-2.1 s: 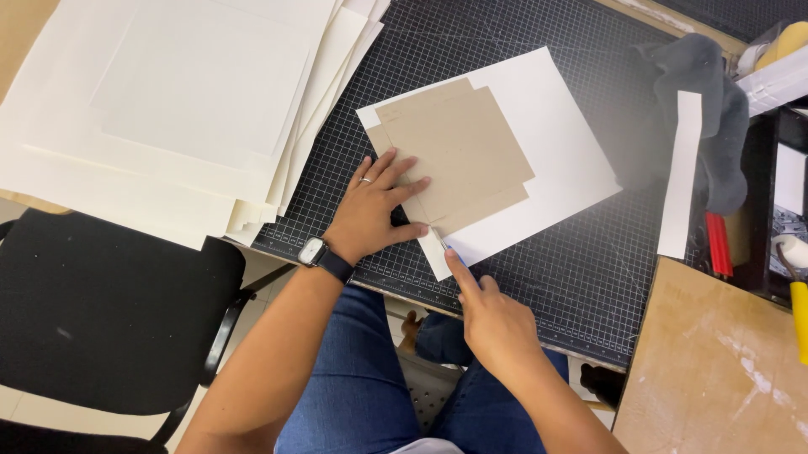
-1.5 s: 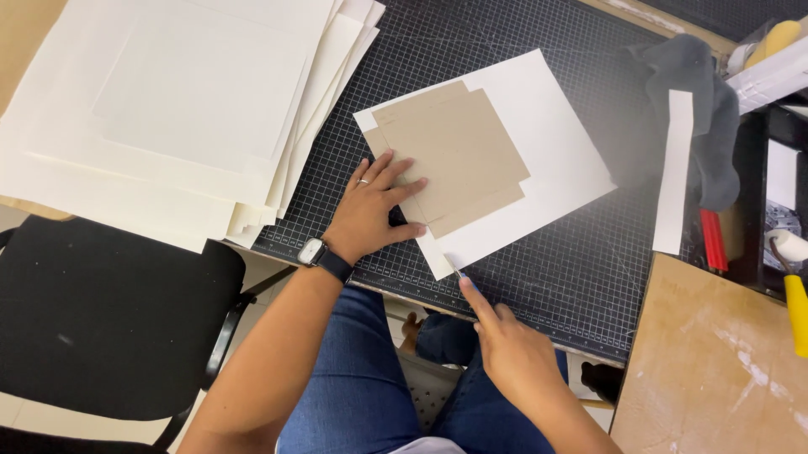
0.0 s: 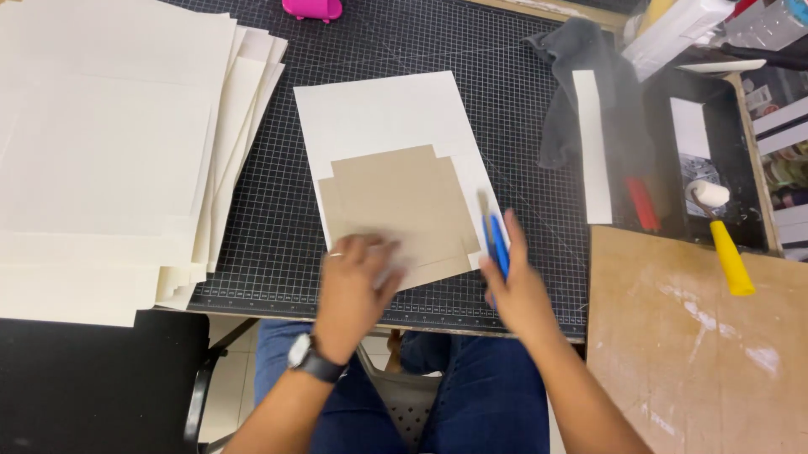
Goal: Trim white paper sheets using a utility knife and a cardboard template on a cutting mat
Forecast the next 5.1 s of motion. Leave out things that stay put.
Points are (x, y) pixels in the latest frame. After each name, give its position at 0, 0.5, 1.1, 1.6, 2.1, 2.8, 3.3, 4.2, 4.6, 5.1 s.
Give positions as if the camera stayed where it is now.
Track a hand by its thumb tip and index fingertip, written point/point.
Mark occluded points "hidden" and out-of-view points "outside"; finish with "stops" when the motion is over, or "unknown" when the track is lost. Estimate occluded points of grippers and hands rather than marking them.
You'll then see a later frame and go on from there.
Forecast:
blue utility knife: (496, 240) (487, 303) (485, 295) (501, 318) (549, 301) (490, 299) (494, 320) (544, 251) (473, 189) (466, 188)
left hand: (398, 268)/(396, 244) (456, 272)/(451, 262) (461, 266)/(452, 256) (460, 268)/(450, 259) (458, 269)/(451, 253) (461, 267)/(457, 251) (462, 268)/(457, 253) (449, 227)/(452, 205) (453, 206)/(446, 192) (453, 207)/(444, 193)
right hand: (484, 257)/(506, 219) (483, 326)/(486, 282) (488, 321)/(483, 276) (501, 343)/(495, 295) (539, 325)/(544, 278) (488, 324)/(487, 277) (497, 343)/(490, 292) (535, 267)/(543, 224) (472, 208)/(471, 168) (469, 211)/(465, 171)

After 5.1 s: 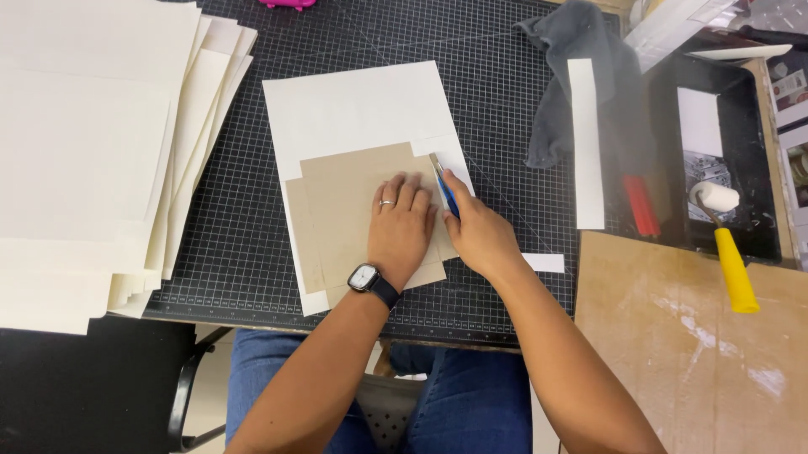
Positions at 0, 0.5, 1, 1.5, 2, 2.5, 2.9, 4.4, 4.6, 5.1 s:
blue utility knife: (447, 193) (453, 221) (474, 287) (495, 309) (553, 261) (459, 309) (425, 333) (432, 336) (444, 334) (551, 306)
notched cardboard template with white backing: (371, 223) (371, 223) (371, 223) (371, 223) (367, 224) (393, 212) (400, 209) (400, 209) (400, 209) (409, 205)
white paper sheet: (356, 110) (356, 110) (356, 110) (356, 110) (352, 119) (338, 115) (345, 111) (345, 111) (345, 111) (354, 105)
wide white paper strip: hidden hidden hidden (465, 212) (532, 208) stops
small white paper square: hidden hidden hidden hidden hidden hidden (385, 291) (393, 304) (391, 302) (528, 276)
left hand: (435, 211)/(427, 196) (435, 217)/(426, 197) (434, 216)/(425, 198) (432, 213)/(426, 195) (383, 305)/(388, 290) (406, 302)/(414, 287) (375, 262)/(375, 238) (384, 273)/(376, 239) (365, 245)/(366, 226) (305, 168)/(321, 151)
right hand: (449, 217)/(446, 174) (458, 245)/(452, 201) (478, 318)/(472, 267) (500, 328)/(492, 274) (536, 282)/(550, 240) (452, 335)/(461, 281) (425, 355)/(419, 307) (444, 374)/(434, 323) (445, 374)/(439, 320) (535, 327)/(557, 281)

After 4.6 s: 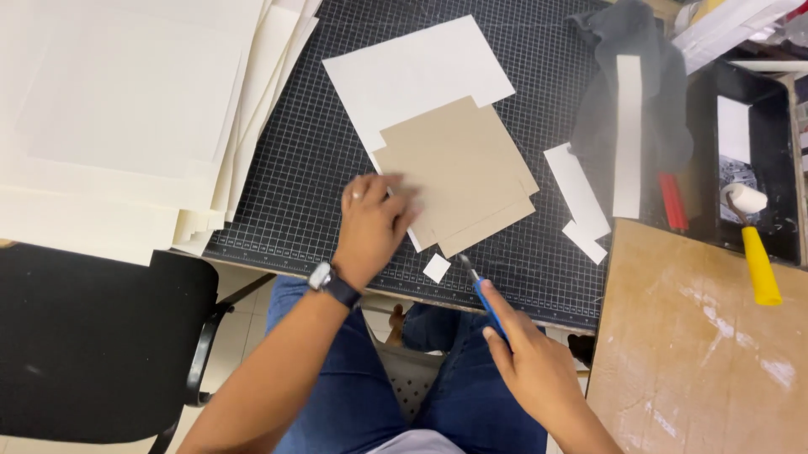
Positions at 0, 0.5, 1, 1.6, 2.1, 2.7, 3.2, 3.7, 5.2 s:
blue utility knife: (486, 300) (587, 282) (544, 224) (538, 145) (429, 243) (432, 246) (447, 286) (458, 295) (551, 208)
white paper sheet: (415, 74) (417, 75) (401, 81) (344, 183) (343, 184) (343, 184) (343, 184) (344, 206) (604, 122)
small white paper square: (436, 267) (566, 253) hidden hidden (563, 252) stops
rectangular white paper strip: hidden hidden hidden (383, 107) (381, 109) (381, 109) (381, 109) (381, 109) (348, 135)
left hand: (415, 211)/(418, 193) (360, 134)/(376, 119) (393, 147)/(404, 127) (426, 241)/(429, 217) (395, 202)/(404, 172) (395, 201)/(403, 171) (394, 201)/(402, 172) (352, 293)/(372, 246) (430, 169)/(406, 119)
right hand: (485, 337)/(482, 288) (571, 300)/(593, 261) (543, 218)/(571, 204) (531, 144)/(555, 116) (426, 266)/(426, 220) (438, 289)/(435, 243) (454, 328)/(448, 280) (434, 324)/(451, 305) (528, 206)/(538, 210)

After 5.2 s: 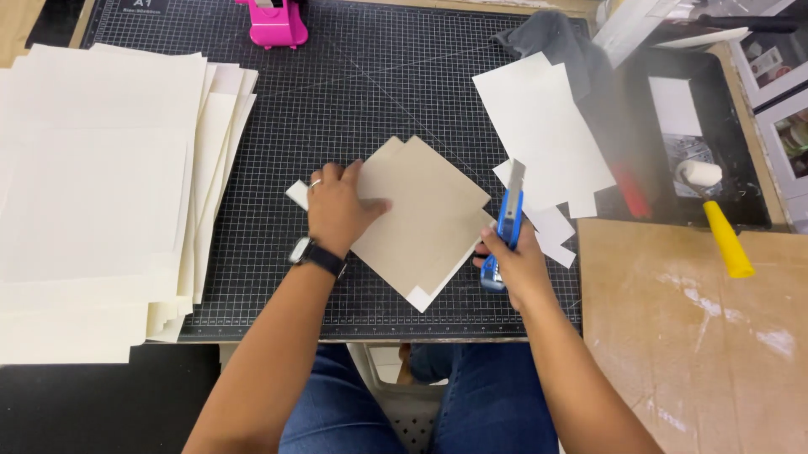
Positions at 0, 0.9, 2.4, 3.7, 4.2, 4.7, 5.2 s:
blue utility knife: (506, 224) (459, 300) (454, 309) (452, 187) (447, 191) (451, 223) (461, 272)
notched cardboard template with white backing: (409, 219) (375, 213) stops
rectangular white paper strip: (299, 194) (296, 279) stops
left hand: (388, 207)/(357, 165) (429, 268)/(426, 254) (431, 266)/(426, 255) (429, 208)/(429, 195) stops
right hand: (483, 227)/(496, 228) (454, 325)/(462, 279) (454, 340)/(454, 289) (452, 206)/(460, 170) (449, 213)/(452, 175) (455, 247)/(457, 208) (463, 306)/(465, 262)

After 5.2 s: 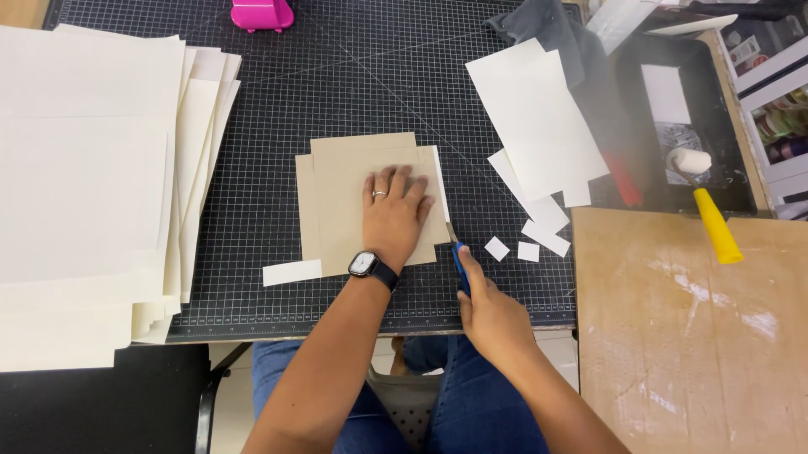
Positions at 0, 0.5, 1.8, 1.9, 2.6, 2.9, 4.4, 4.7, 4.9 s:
blue utility knife: (460, 262) (478, 291) (450, 186) (454, 177) (409, 302) (402, 298) (484, 304) (508, 271) (460, 249)
notched cardboard template with white backing: (370, 202) (370, 202) (363, 190) (372, 187) (372, 192) (372, 192) (372, 192) (381, 186) (388, 186)
rectangular white paper strip: (292, 272) (292, 272) (310, 285) (338, 288) (365, 281) (365, 281) (446, 272) (511, 244) (511, 244)
left hand: (431, 200)/(423, 182) (430, 198)/(424, 181) (398, 287)/(388, 264) (414, 290)/(408, 267) (362, 268)/(363, 240) (362, 268)/(363, 240) (327, 248)/(333, 223) (324, 187)/(326, 163) (353, 169)/(335, 140)
right hand: (462, 296)/(463, 252) (476, 314)/(478, 264) (442, 198)/(468, 164) (442, 192)/(468, 156) (414, 327)/(404, 281) (412, 326)/(404, 280) (491, 337)/(485, 288) (498, 289)/(518, 244) (454, 254)/(478, 223)

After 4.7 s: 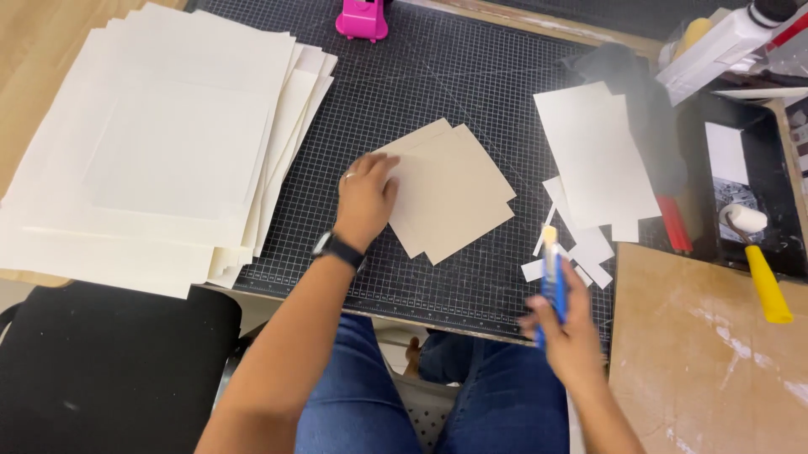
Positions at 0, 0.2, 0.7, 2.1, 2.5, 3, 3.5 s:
blue utility knife: (552, 285) (506, 258) (520, 252) stops
notched cardboard template with white backing: (442, 189) (444, 192) (432, 223) (476, 19) (459, 35) (444, 37) (138, 96)
left hand: (391, 181)/(396, 161) (415, 172)/(403, 144) (395, 201)/(380, 201) (428, 67)/(438, 36) (443, 64)/(468, 50) (424, 72)/(447, 54) (106, 205)/(107, 172)
right hand: (540, 299)/(564, 262) (501, 261)/(527, 238) (513, 256)/(539, 229) (494, 274)/(532, 225) (494, 277)/(531, 231) (496, 273)/(532, 229) (490, 277)/(529, 227)

